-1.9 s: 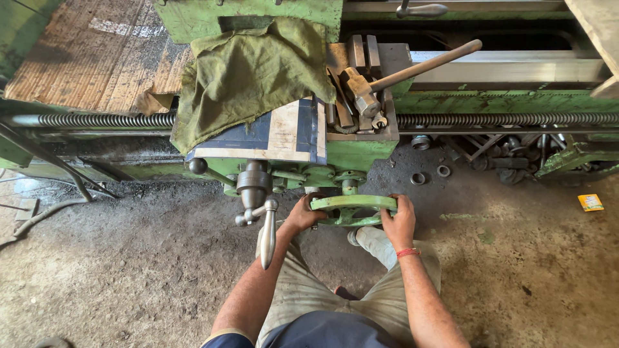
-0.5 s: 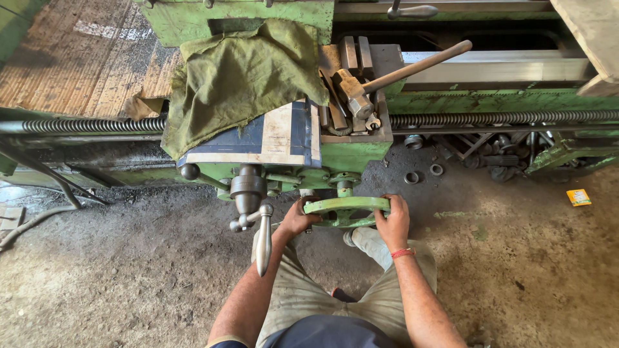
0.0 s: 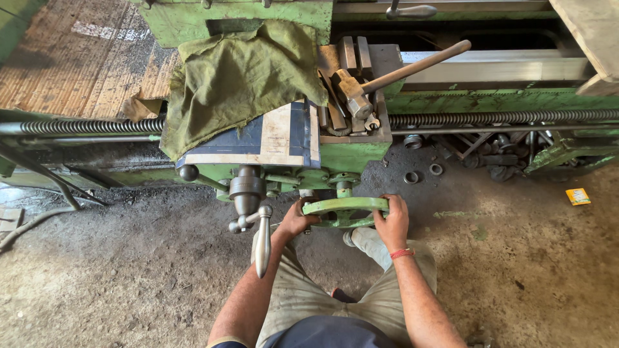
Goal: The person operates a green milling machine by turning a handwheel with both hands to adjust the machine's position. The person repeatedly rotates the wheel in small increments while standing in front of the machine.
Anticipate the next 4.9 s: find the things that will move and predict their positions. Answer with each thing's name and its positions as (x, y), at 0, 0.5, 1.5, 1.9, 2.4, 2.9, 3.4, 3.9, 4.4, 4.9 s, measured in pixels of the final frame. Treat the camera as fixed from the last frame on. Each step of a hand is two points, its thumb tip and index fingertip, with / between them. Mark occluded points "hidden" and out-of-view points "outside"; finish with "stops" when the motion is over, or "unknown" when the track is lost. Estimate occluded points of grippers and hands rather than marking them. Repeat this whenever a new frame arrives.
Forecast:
green handwheel: (345, 211) (345, 210) (345, 212) (345, 217) (376, 228) (351, 218) (350, 218) (350, 217) (349, 219) (354, 215)
left hand: (318, 221)/(317, 201) (317, 221)/(317, 201) (319, 221)/(319, 202) (318, 226)/(319, 207) (345, 236)/(345, 222) (322, 227)/(323, 207) (321, 229)/(321, 208) (321, 228)/(321, 207) (322, 229)/(320, 208) (329, 213)/(323, 190)
right hand: (376, 208)/(382, 199) (376, 207)/(381, 199) (375, 207)/(381, 199) (378, 212)/(385, 202) (407, 231)/(417, 222) (380, 214)/(387, 205) stops

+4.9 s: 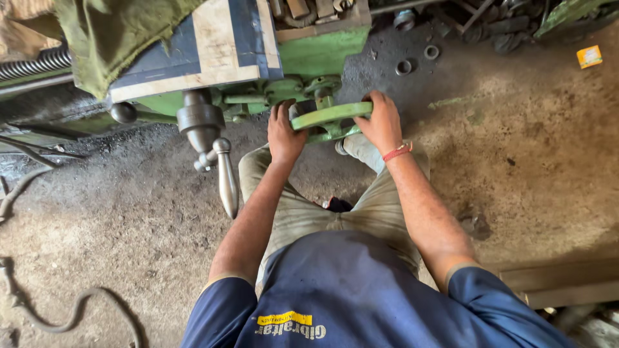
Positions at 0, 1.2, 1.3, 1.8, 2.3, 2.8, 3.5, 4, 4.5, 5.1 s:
green handwheel: (333, 122) (330, 120) (330, 120) (329, 120) (327, 119) (328, 125) (328, 131) (327, 137) (330, 134) (329, 131)
left hand: (304, 125)/(291, 98) (287, 128)/(284, 108) (288, 129)/(284, 108) (287, 129)/(286, 112) (286, 126)/(284, 113) (286, 129)/(281, 120) (288, 140)/(276, 123) (285, 148)/(275, 134) (290, 144)/(281, 131) (292, 138)/(283, 127)
right hand: (357, 114)/(366, 100) (362, 114)/(365, 99) (362, 114)/(366, 98) (367, 111)/(367, 98) (366, 110)/(366, 98) (362, 115)/(363, 103) (359, 125)/(363, 108) (361, 126)/(367, 116) (360, 122)/(364, 112) (360, 120)/(362, 106)

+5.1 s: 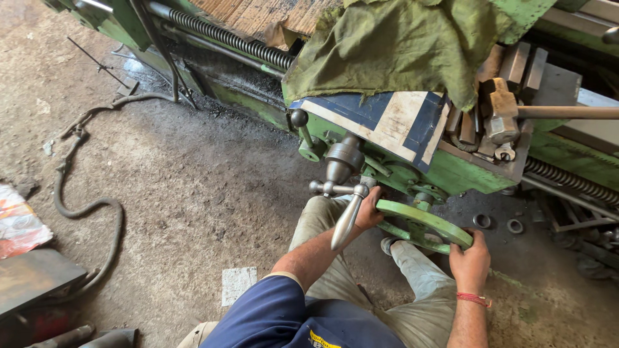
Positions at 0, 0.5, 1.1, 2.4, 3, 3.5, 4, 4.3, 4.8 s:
left hand: (384, 208)/(385, 196) (385, 206)/(386, 193) (388, 205)/(387, 192) (385, 204)/(387, 194) (384, 203)/(385, 195) (386, 200)/(385, 195) (385, 199)/(383, 194) (387, 202)/(385, 192) (416, 214)/(432, 189)
right hand: (454, 239)/(464, 231) (455, 239)/(466, 229) (458, 237)/(468, 229) (444, 237)/(470, 225) (441, 237)/(471, 224) (444, 234)/(471, 223) stops

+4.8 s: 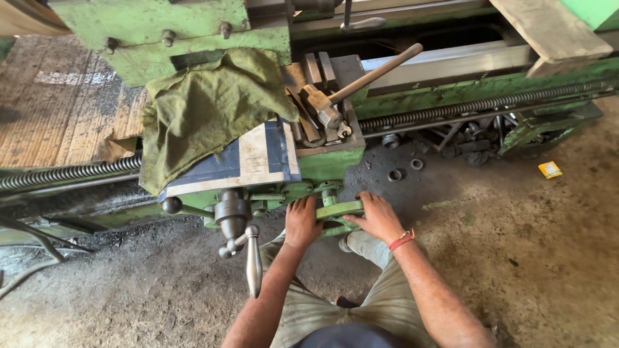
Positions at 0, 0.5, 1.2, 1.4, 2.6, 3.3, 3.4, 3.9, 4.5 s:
left hand: (320, 218)/(316, 192) (317, 211)/(316, 195) (316, 210)/(314, 199) (316, 210)/(314, 199) (315, 212)/(313, 202) (315, 212)/(311, 205) stops
right hand: (345, 217)/(359, 197) (361, 215)/(362, 199) stops

